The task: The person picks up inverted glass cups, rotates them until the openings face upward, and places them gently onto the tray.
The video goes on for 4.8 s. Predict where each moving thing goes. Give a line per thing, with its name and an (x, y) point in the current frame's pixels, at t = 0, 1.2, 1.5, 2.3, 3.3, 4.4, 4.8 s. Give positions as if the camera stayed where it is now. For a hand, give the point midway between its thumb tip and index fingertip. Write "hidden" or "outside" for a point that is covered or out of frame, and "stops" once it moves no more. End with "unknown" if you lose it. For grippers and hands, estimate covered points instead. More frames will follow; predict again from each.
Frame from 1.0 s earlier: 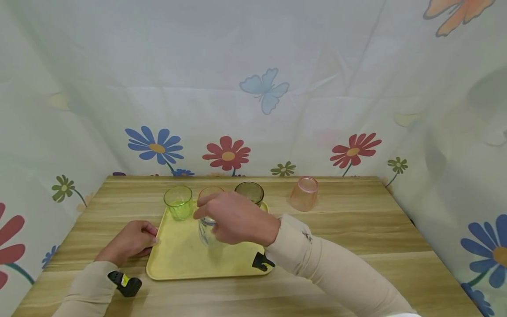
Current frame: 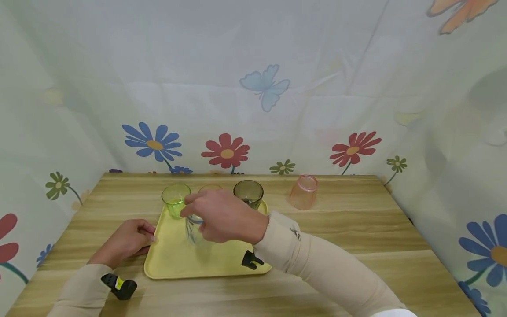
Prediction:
blue glass cup: (199, 229) (194, 225) (193, 224) (189, 220) (190, 211) (197, 211) (192, 208)
left hand: (154, 233) (155, 231) (158, 231) (175, 219) (176, 211) (185, 207) (185, 199)
right hand: (191, 216) (189, 214) (189, 212) (190, 207) (193, 201) (181, 218) (185, 207)

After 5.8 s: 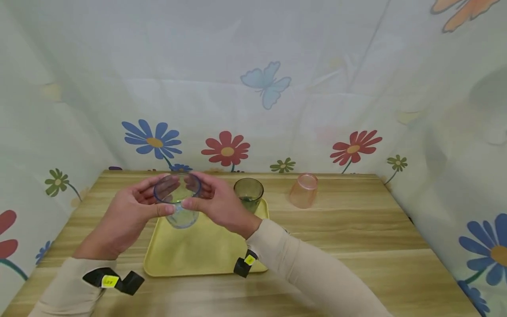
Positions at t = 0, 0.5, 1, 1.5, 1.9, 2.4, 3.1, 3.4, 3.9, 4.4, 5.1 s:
blue glass cup: (179, 199) (167, 193) (165, 196) (165, 199) (164, 200) (163, 203) (163, 205) (164, 206) (164, 209) (165, 211) (166, 214)
left hand: (170, 189) (157, 184) (157, 187) (156, 191) (155, 192) (154, 195) (153, 197) (154, 198) (154, 201) (155, 204) (159, 208)
right hand: (182, 186) (170, 180) (170, 184) (169, 188) (167, 189) (165, 193) (163, 194) (165, 195) (165, 198) (166, 201) (169, 204)

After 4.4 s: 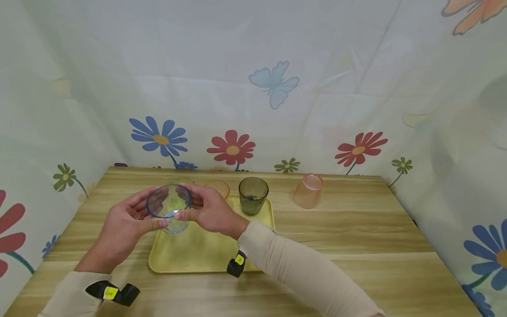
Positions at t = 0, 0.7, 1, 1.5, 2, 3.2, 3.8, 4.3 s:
blue glass cup: (171, 208) (172, 212) (172, 213) (173, 215) (172, 217) (172, 220) (174, 224) (174, 224)
left hand: (161, 201) (165, 205) (165, 206) (166, 209) (166, 211) (166, 215) stops
right hand: (173, 198) (175, 202) (175, 203) (175, 205) (175, 206) (173, 210) (175, 213) (177, 214)

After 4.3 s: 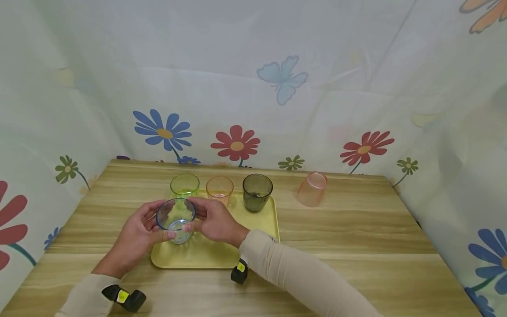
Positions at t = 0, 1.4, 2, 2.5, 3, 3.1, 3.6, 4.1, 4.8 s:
left hand: (170, 214) (165, 212) (160, 222) (160, 228) stops
right hand: (180, 210) (181, 209) (187, 217) (203, 224) (216, 221) (219, 218) (237, 209) (257, 198) (286, 184)

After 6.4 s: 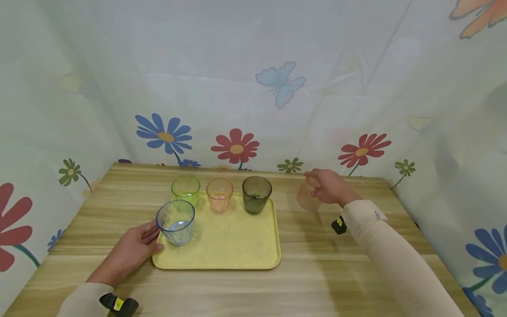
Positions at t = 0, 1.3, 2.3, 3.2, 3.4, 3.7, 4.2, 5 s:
pink glass cup: (311, 193) (307, 199) (296, 204) (283, 210) (279, 211) (274, 214) (263, 215) (250, 215)
right hand: (301, 184) (298, 189) (288, 196) (275, 201) (272, 203) (267, 205) (257, 206) (243, 205)

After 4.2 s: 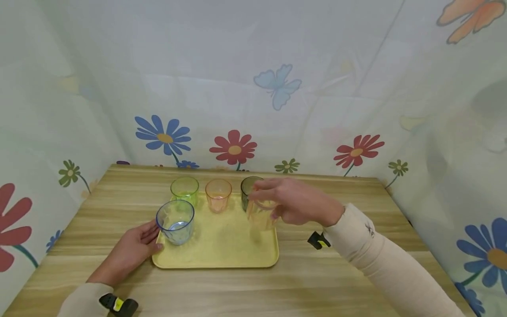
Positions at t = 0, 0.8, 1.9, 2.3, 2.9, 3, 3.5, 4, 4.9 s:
pink glass cup: (261, 212) (249, 212) (236, 209) (231, 207) (226, 198) (227, 198) (229, 194) (230, 195) (224, 203)
left hand: (159, 230) (159, 230) (157, 218) (177, 208) (210, 200) (213, 199) (218, 196) (218, 199) (224, 197)
right hand: (256, 204) (242, 204) (230, 201) (229, 200) (229, 189) (230, 188) (236, 184) (236, 185) (216, 206)

